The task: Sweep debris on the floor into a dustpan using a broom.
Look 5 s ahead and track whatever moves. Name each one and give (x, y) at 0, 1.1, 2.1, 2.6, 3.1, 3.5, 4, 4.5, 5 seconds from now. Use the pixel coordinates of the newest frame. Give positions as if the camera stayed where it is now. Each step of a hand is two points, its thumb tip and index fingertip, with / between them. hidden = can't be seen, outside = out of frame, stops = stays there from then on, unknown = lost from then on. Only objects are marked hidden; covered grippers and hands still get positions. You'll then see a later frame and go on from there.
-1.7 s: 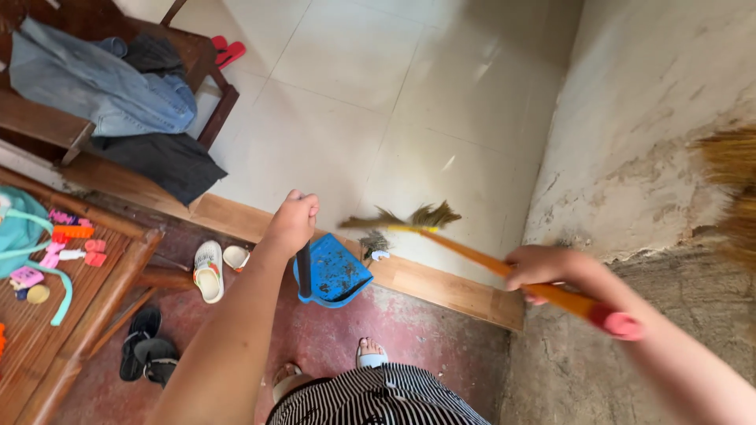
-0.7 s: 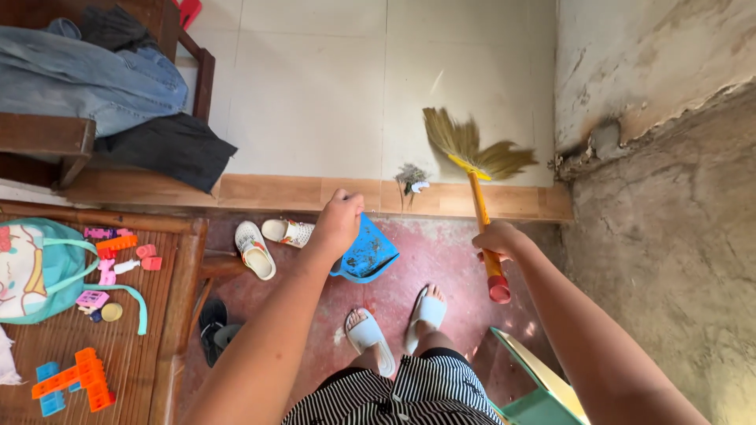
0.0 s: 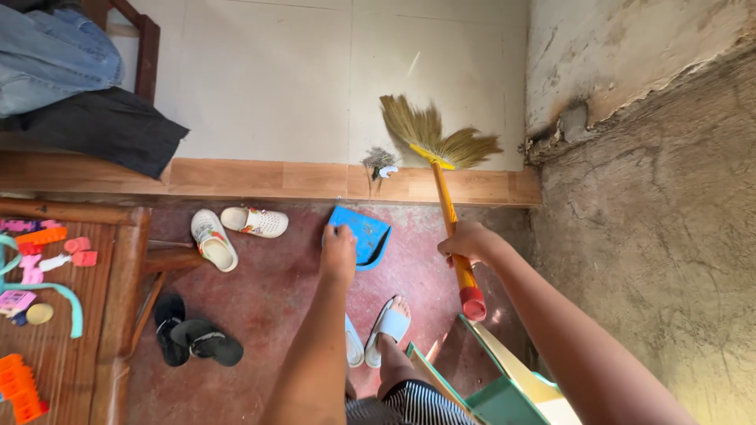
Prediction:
grass broom with orange handle: (444, 195) (430, 205) (423, 245) (395, 197) (414, 261) (437, 207) (482, 213) (452, 243) (514, 179)
blue dustpan with long black handle: (363, 238) (371, 225) (364, 258) (375, 246) (365, 230) (362, 224) (376, 227) (398, 223) (458, 230)
clump of dust and paper debris: (380, 164) (377, 175) (361, 237) (365, 225) (365, 225) (361, 218) (375, 223) (395, 222) (455, 224)
left hand: (353, 238)/(349, 237) (383, 255)/(385, 256) (368, 284)/(369, 280) (376, 278)/(378, 275) (364, 259)/(367, 259) (365, 255)/(366, 257) (381, 260)/(381, 265) (410, 255)/(411, 259) (483, 256)/(479, 264)
right hand: (444, 252)/(451, 251) (450, 275)/(458, 262) (475, 289)/(470, 276) (433, 247)/(431, 235) (465, 305)/(437, 284) (491, 290)/(471, 237) (481, 267)/(484, 250) (507, 308)/(492, 273) (546, 243)/(539, 203)

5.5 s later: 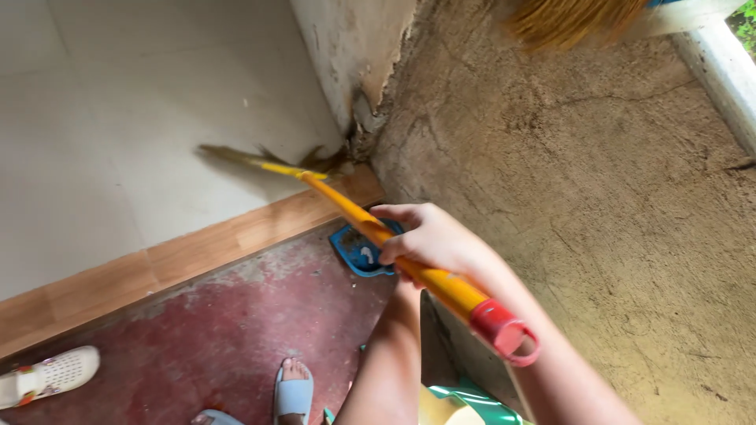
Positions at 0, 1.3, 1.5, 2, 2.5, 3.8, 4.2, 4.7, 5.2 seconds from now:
grass broom with orange handle: (348, 209) (197, 229) (223, 296) outside (128, 267) (142, 209) outside outside (225, 215)
blue dustpan with long black handle: (364, 250) (229, 267) stops
clump of dust and paper debris: (360, 247) (354, 259) stops
left hand: (448, 251)/(447, 265) (63, 282)/(80, 271) outside/(6, 271) (26, 245)/(45, 236) (2, 254)/(18, 244) (6, 166)/(24, 160) outside outside (109, 162)/(122, 157)
right hand: (386, 259)/(370, 212) (235, 266)/(252, 295) (269, 335)/(281, 353) outside (212, 253)/(213, 260) (207, 215)/(209, 218) outside outside (287, 253)/(275, 257)

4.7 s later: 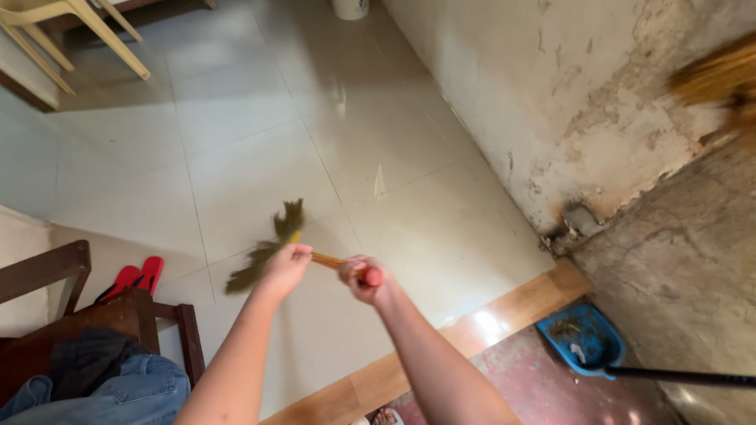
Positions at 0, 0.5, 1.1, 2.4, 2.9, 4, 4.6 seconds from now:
grass broom with orange handle: (321, 259) (503, 291) (603, 255) (347, 271) (263, 318) (517, 257) (501, 171)
left hand: (308, 254)/(306, 251) (427, 251)/(426, 246) (527, 234)/(524, 233) (333, 257)/(344, 241) (230, 349)/(235, 336) (425, 239)/(430, 229) (488, 177)/(486, 175)
right hand: (351, 257)/(356, 261) (581, 327)/(570, 330) (637, 297)/(640, 310) (362, 296)/(368, 298) (301, 315)/(300, 319) (519, 267)/(519, 272) (539, 157)/(521, 174)

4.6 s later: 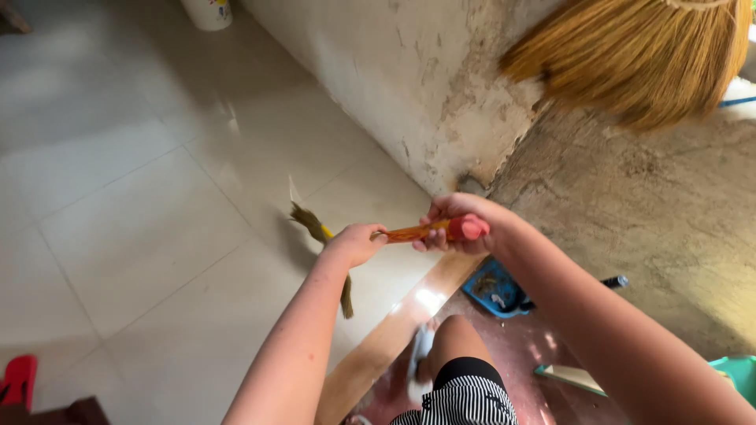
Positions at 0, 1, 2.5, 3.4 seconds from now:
grass broom with orange handle: (396, 236) (427, 98) (367, 54) hidden
left hand: (385, 239)/(384, 231) (426, 36)/(419, 45) outside outside
right hand: (430, 216)/(417, 234) (467, 46)/(467, 57) outside outside

